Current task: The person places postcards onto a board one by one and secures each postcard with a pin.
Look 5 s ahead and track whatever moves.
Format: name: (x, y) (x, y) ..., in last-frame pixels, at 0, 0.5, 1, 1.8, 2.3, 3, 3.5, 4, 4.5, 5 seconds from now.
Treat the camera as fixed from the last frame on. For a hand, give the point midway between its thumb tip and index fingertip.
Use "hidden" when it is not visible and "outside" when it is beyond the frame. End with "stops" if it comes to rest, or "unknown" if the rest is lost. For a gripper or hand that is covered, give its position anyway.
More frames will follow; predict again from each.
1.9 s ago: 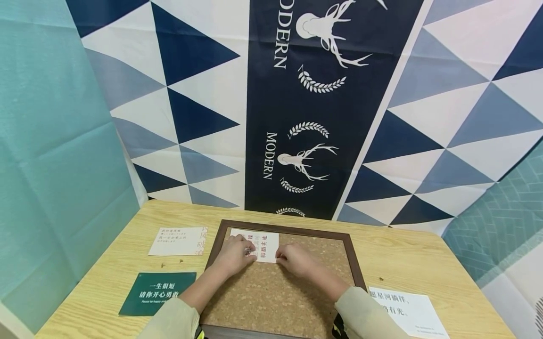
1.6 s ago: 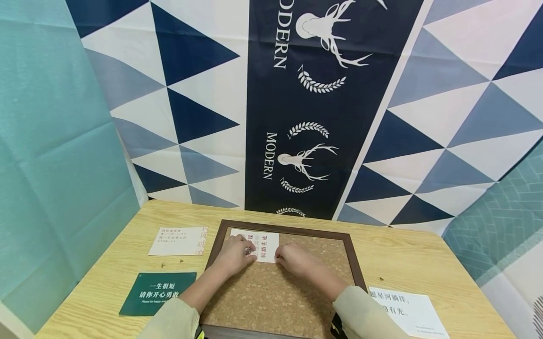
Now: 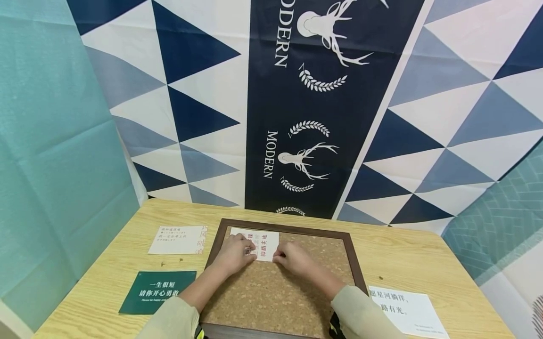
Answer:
right hand: (282, 261) (284, 259) (283, 260) (283, 260) (283, 260) (284, 260) (284, 260) (285, 260) (287, 260) (300, 253)

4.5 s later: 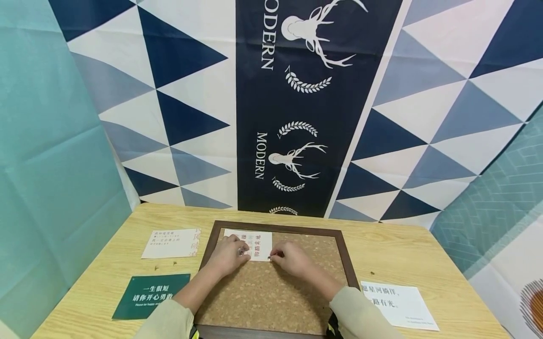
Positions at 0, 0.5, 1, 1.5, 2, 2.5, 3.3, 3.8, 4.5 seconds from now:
left hand: (257, 254) (256, 253) (241, 243) (228, 243) (224, 247) stops
right hand: (279, 259) (292, 252) (310, 247) (334, 246) (364, 253) (386, 263) (415, 277) (421, 286) (423, 291)

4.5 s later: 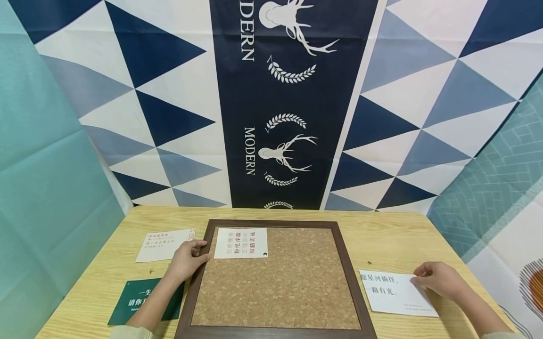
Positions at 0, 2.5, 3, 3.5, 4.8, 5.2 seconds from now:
white postcard with blue-green text: (395, 293) hidden hidden (360, 247) (329, 244) (322, 242)

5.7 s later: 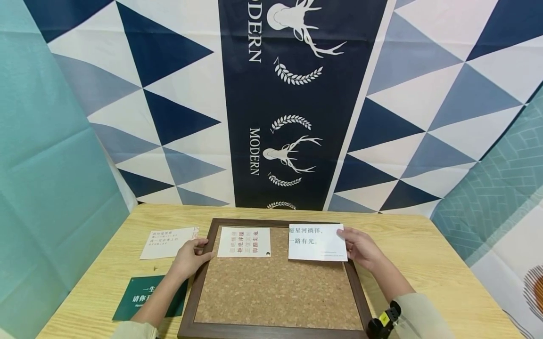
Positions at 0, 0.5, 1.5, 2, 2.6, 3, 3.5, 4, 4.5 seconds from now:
white postcard with blue-green text: (317, 242) (314, 242) (311, 244) (310, 246) stops

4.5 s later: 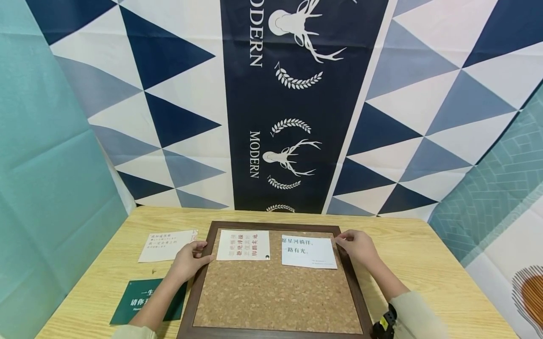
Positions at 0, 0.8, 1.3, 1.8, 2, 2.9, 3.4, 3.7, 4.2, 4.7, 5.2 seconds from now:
right hand: (347, 241) (374, 250) (380, 259) (383, 266) (384, 267) (382, 268) (382, 270) (383, 271) (381, 271) (381, 268) (376, 262)

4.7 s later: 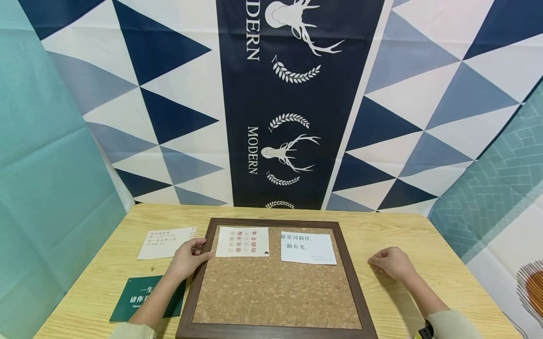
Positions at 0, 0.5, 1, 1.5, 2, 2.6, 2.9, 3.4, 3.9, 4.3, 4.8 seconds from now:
small brass pin: (368, 262) (364, 256) (361, 253) (357, 252) (352, 251) (344, 250) (341, 251) (339, 253) stops
left hand: (217, 247) (217, 247) (220, 240) (233, 236) (252, 236) (273, 240) (282, 242) (299, 249) (304, 254) stops
right hand: (380, 264) (375, 258) (372, 254) (368, 253) (362, 251) (355, 251) (352, 251) (350, 253) stops

